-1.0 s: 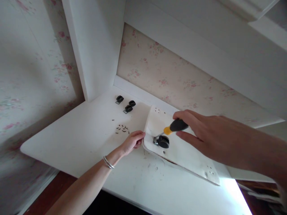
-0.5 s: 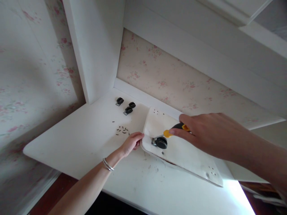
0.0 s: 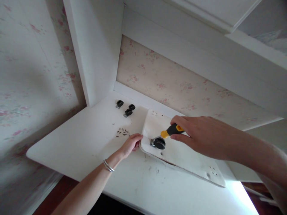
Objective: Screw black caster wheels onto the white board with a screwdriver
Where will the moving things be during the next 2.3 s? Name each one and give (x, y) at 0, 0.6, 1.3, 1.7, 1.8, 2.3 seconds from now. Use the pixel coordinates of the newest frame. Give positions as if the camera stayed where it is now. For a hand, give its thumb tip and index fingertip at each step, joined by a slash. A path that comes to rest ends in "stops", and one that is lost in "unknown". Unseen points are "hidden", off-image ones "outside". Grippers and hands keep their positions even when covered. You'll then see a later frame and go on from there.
yellow and black screwdriver: (166, 133) (165, 135) (165, 132) (198, 128) (212, 144) (195, 169)
left hand: (143, 136)/(138, 142) (143, 137)/(138, 142) (143, 137)/(138, 142) (142, 136)/(136, 142) (141, 136)/(136, 143) (151, 145)/(140, 150)
right hand: (171, 133)/(176, 131) (169, 135)/(173, 132) (167, 129)/(180, 131) (219, 127)/(219, 137) (235, 146)/(232, 162) (214, 176)/(205, 178)

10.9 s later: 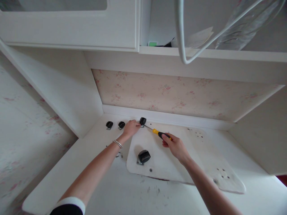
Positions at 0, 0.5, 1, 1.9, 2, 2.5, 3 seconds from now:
yellow and black screwdriver: (157, 132) (157, 133) (157, 132) (158, 133) (157, 132) (158, 133) (164, 133)
right hand: (163, 135)/(162, 136) (163, 135)/(162, 136) (163, 135)/(162, 136) (163, 135)/(162, 136) (163, 135)/(162, 136) (163, 135)/(162, 136) (171, 136)/(169, 136)

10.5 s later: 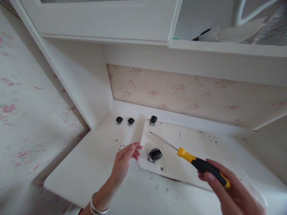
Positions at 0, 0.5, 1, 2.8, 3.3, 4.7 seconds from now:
yellow and black screwdriver: (187, 156) (172, 120) (170, 119) (160, 111) (160, 112) (159, 109)
small dark screw: (150, 132) (155, 122) (154, 122) hidden hidden hidden
left hand: (135, 145)/(140, 144) (142, 131)/(143, 130) (147, 124)/(145, 123) (149, 123)/(148, 124) (158, 114)/(155, 109) (163, 110)/(160, 104)
right hand: (206, 165)/(205, 154) (180, 117)/(179, 118) (176, 114)/(176, 117) (158, 104)/(163, 102) (161, 105)/(161, 101) (159, 104)/(162, 104)

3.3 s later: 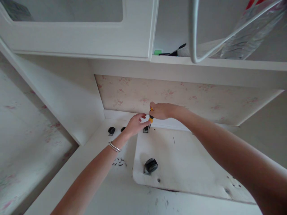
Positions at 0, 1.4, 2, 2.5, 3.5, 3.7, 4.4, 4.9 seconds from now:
left hand: (149, 122)/(147, 117) (154, 118)/(151, 112) (154, 117)/(152, 111) (154, 117)/(151, 111) (154, 121)/(150, 120) (155, 120)/(151, 120) (154, 122)/(150, 122) (152, 120)/(150, 120)
right hand: (151, 113)/(151, 109) (149, 112)/(153, 111) (151, 114)/(152, 112) (151, 114)/(151, 111) (145, 114)/(154, 111) (145, 113)/(153, 111) (145, 115)/(154, 112) (149, 116)/(150, 111)

